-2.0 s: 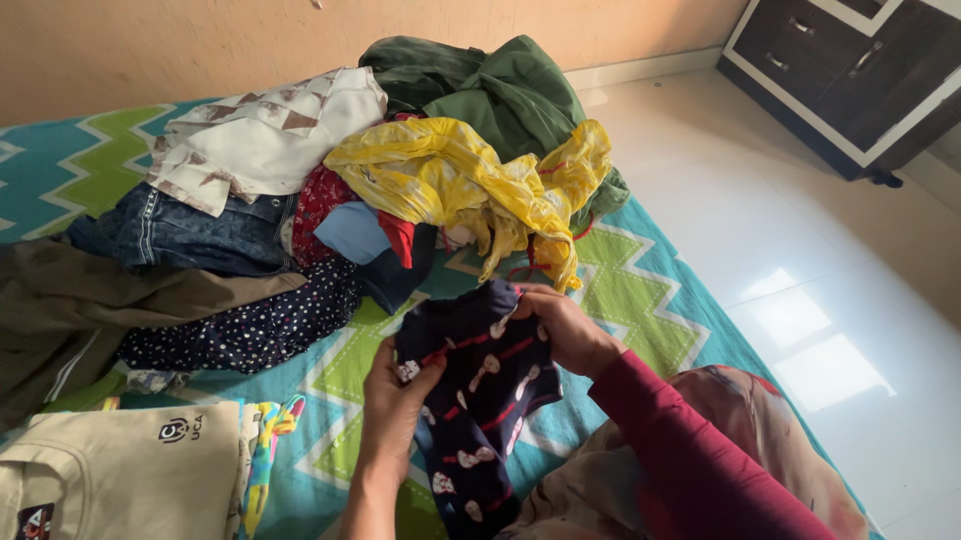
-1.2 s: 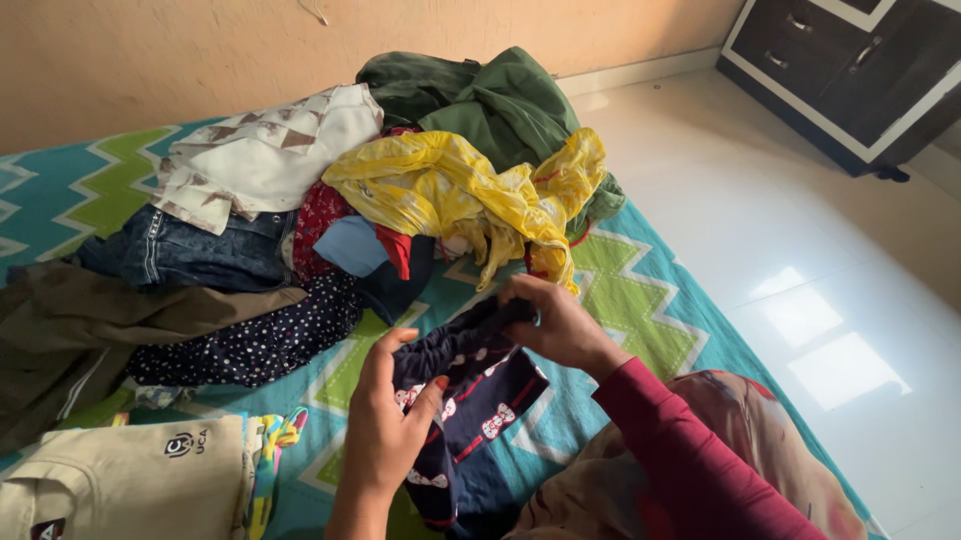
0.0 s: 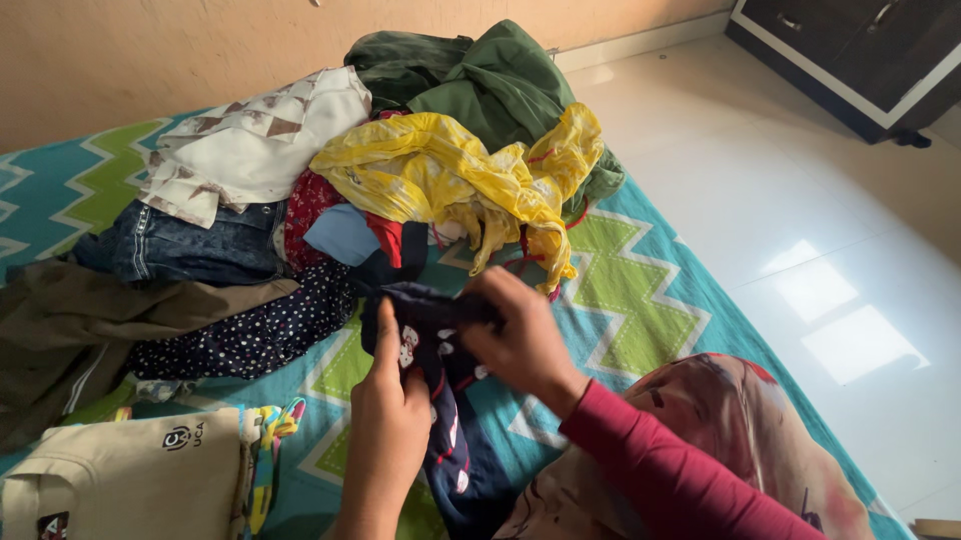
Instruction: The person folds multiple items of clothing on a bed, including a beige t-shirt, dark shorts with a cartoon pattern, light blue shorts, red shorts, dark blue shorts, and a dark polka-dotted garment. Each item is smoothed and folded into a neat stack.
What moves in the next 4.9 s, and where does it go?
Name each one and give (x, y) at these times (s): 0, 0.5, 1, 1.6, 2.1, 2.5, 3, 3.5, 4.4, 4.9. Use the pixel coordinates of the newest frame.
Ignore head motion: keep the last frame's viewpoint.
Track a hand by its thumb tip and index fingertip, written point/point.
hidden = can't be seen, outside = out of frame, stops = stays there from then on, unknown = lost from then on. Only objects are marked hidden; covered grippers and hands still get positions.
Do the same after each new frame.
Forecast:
navy shorts with cartoon bow pattern: (435, 360) (432, 333) (401, 334) (447, 307) (449, 329) (429, 340) (425, 358) (383, 380) (100, 501) (111, 517)
left hand: (414, 370)/(378, 294) (456, 373)/(378, 311) (504, 408)/(377, 325) (303, 394)/(343, 348) (393, 386)/(388, 369) (356, 381)/(372, 350) (384, 367)/(397, 360) (251, 386)/(356, 343) outside/(41, 529) outside/(24, 525)
right hand: (474, 328)/(469, 301) (441, 328)/(461, 308) (442, 381)/(420, 294) (537, 250)/(467, 250) (516, 273)/(478, 271) (486, 305)/(476, 284) (454, 347)/(444, 280) (426, 455)/(389, 349) (156, 483)/(129, 480) (168, 480)/(198, 422)

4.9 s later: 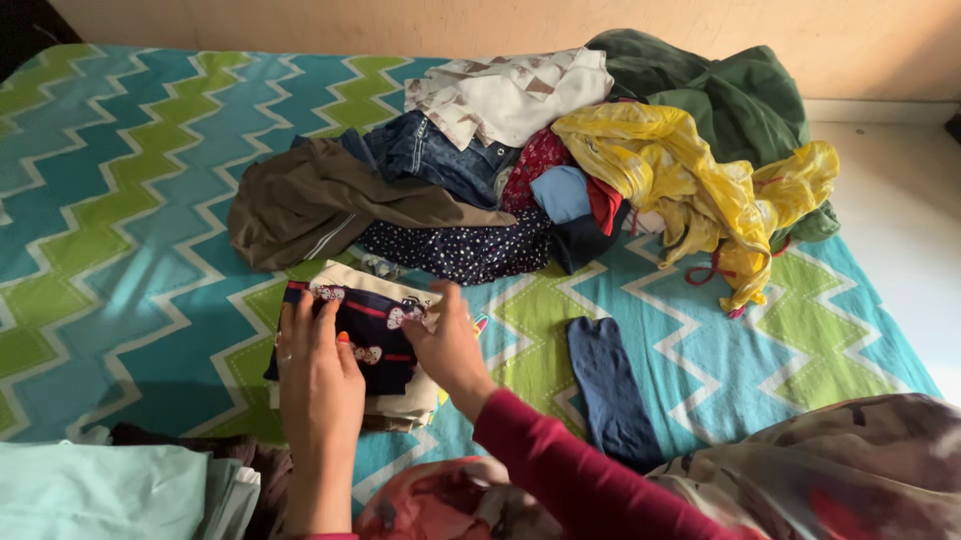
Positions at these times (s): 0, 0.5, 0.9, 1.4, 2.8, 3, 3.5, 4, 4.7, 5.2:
navy shorts with cartoon bow pattern: (354, 334) (341, 332) (346, 338) (337, 324) stops
light blue shorts: (560, 193) (560, 193) (560, 193) (560, 193) (566, 200) (613, 204) (685, 306) (690, 313) (628, 336) (644, 329)
left hand: (344, 342)/(332, 308) (379, 373)/(346, 310) (374, 365)/(348, 315) (449, 317)/(409, 280) (583, 286)/(558, 246) (587, 292)/(555, 254) (622, 301)/(623, 305) (561, 260)/(565, 263) (610, 386)/(548, 322) (624, 406)/(614, 350)
right hand: (410, 321)/(435, 289) (339, 373)/(351, 314) (345, 375)/(350, 317) (437, 321)/(431, 283) (581, 209)/(573, 188) (630, 195)/(630, 175) (765, 262)/(715, 254) (735, 326)/(726, 275) (657, 380)/(667, 339) (658, 416)/(654, 373)

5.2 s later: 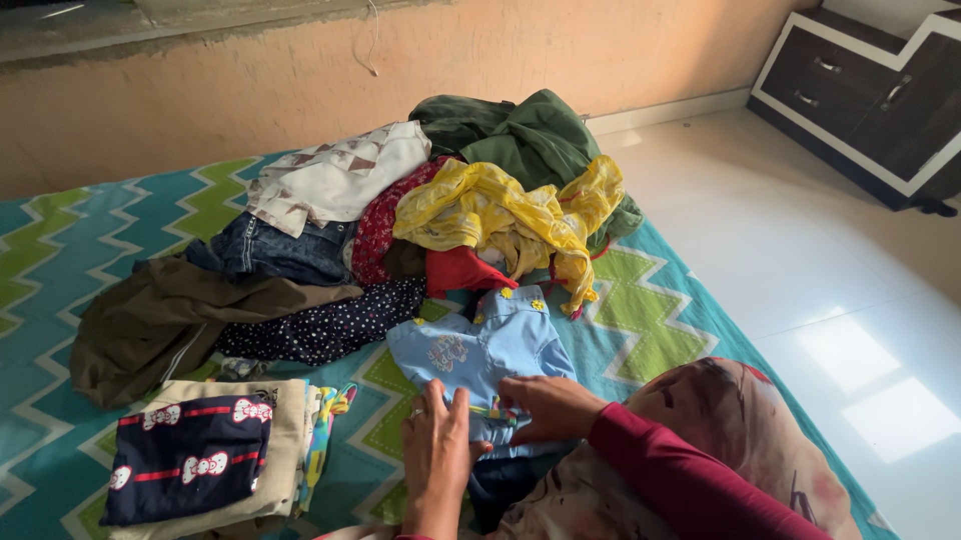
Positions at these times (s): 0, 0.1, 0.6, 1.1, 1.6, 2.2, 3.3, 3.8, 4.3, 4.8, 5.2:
light blue shorts: (483, 368) (485, 367) (477, 376) (481, 390) (477, 390) (445, 393) (463, 409) (462, 377) (470, 358) (473, 380) (449, 365)
left hand: (483, 444)/(460, 395) (475, 443)/(461, 400) (422, 434)/(416, 423) (439, 446)/(399, 441) (456, 456)/(443, 442) (406, 418)/(405, 419) (406, 390)/(432, 390) (433, 386)/(439, 373) (436, 385)/(431, 390) (445, 393)/(436, 368) (435, 386)/(403, 340)
right hand: (517, 443)/(507, 404) (531, 445)/(517, 409) (552, 422)/(530, 414) (543, 395)/(583, 380) (533, 383)/(535, 357) (416, 458)/(400, 406) (483, 394)/(471, 384) (495, 364)/(483, 355) (500, 350)/(499, 334) (501, 353)/(495, 318) (486, 386)/(487, 311)

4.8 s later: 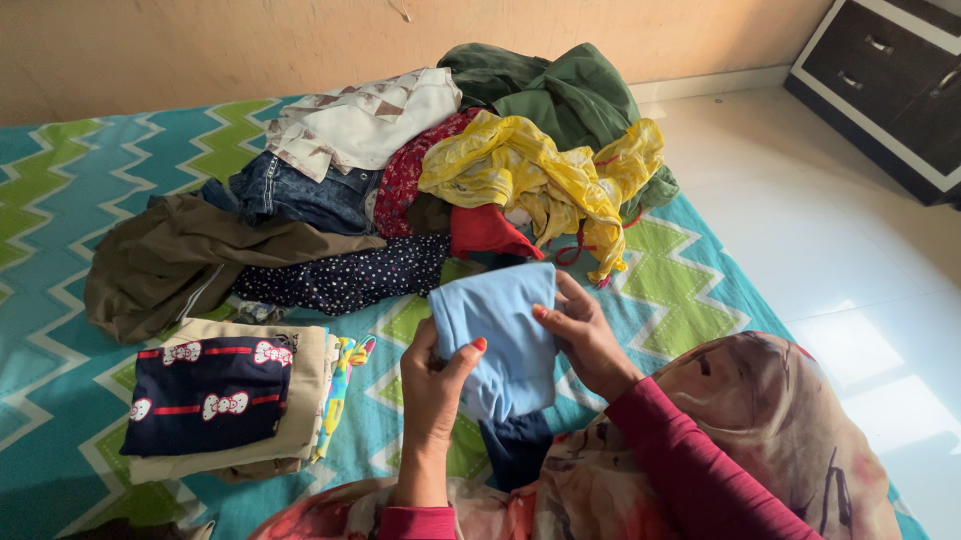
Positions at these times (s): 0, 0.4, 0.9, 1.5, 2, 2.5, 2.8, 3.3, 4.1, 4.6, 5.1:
light blue shorts: (499, 337) (475, 321) (219, 339) (208, 382) (198, 380) (218, 381) stops
left hand: (479, 345)/(468, 321) (471, 337)/(437, 290) (208, 395)/(147, 370) (198, 433)/(131, 445) (232, 410)/(197, 384) (469, 350)/(451, 320) (501, 327)/(484, 311) (494, 351)/(479, 338) (485, 370)/(478, 358) (500, 384)/(490, 363) (518, 399)/(495, 355)
right hand: (536, 309)/(530, 274) (520, 341)/(521, 267) (273, 328)/(241, 266) (206, 451)/(187, 416) (273, 441)/(220, 378) (488, 316)/(470, 261) (558, 299)/(549, 287) (573, 289)/(568, 274) (534, 276)/(544, 255) (515, 342)/(520, 307) (517, 380)/(508, 330)

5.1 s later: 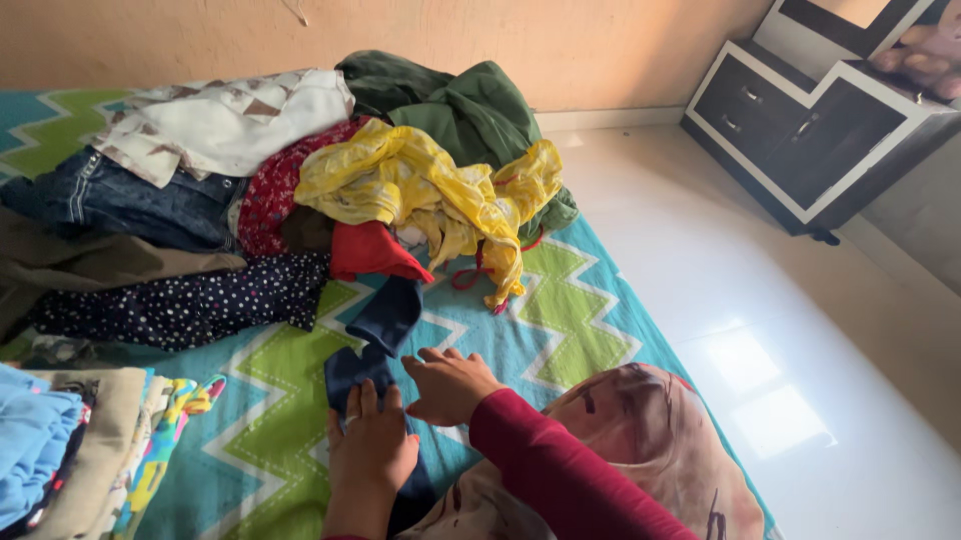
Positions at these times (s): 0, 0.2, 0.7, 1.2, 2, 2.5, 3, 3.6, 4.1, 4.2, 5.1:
red shorts: (372, 252) (372, 252) (372, 252) (372, 252) (392, 320) (411, 355) (397, 372) (389, 349) (373, 321) (377, 291) (417, 395)
dark navy sock: (386, 314) (386, 314) (386, 314) (381, 283) (355, 238) stops
left hand: (413, 438)/(389, 388) (417, 442)/(391, 384) (411, 445)/(390, 381) (415, 413)/(394, 357) (398, 360)/(334, 295) (347, 348)/(370, 339) (359, 338)/(367, 311) (342, 334)/(342, 325) (290, 310)/(274, 316) (276, 330)/(278, 326) (437, 431)/(418, 355)
right hand: (412, 417)/(406, 360) (417, 429)/(407, 370) (419, 425)/(406, 368) (411, 305)/(405, 293) (435, 299)/(412, 294) (482, 295)/(462, 272) (396, 339)/(377, 315) (461, 264)/(452, 275) (478, 264)/(466, 246) (494, 252)/(487, 236) (445, 327)/(428, 304)

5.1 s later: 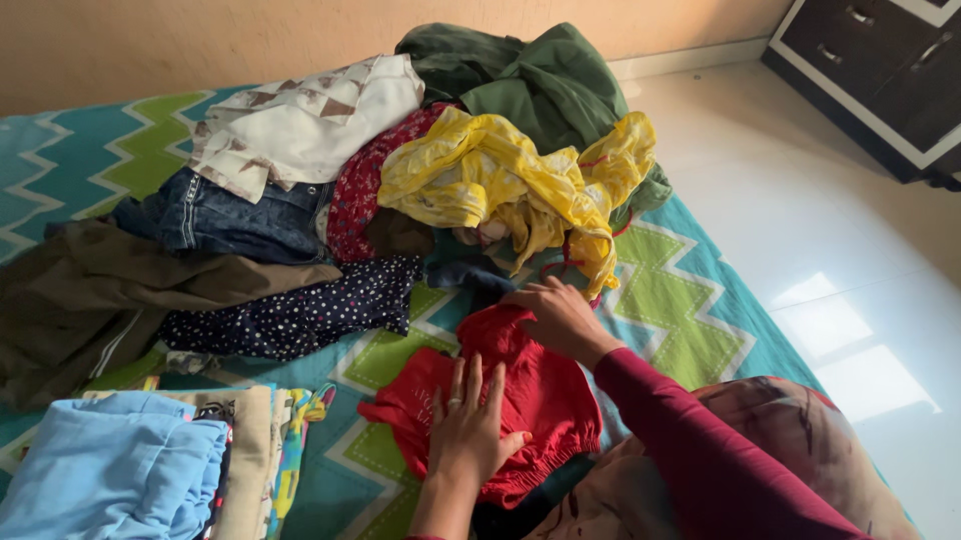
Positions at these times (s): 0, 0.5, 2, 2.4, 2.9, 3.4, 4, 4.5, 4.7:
red shorts: (503, 405) (501, 394) (468, 386) (475, 382) (487, 382) (479, 388) (487, 378) (492, 386) (495, 380)
left hand: (526, 440)/(498, 360) (510, 451)/(485, 369) (381, 362)/(379, 368) (382, 361)/(347, 338) (408, 419)/(415, 401) (428, 410)/(424, 377) (485, 463)/(494, 440) (433, 395)/(423, 391) (425, 412)/(413, 411)
right hand: (524, 328)/(503, 305) (567, 297)/(548, 287) (460, 306)/(443, 297) (472, 311)/(472, 288) (562, 351)/(539, 304) (522, 327)/(510, 302) (509, 304)/(523, 294) (526, 403)/(531, 388) (579, 404)/(576, 398)

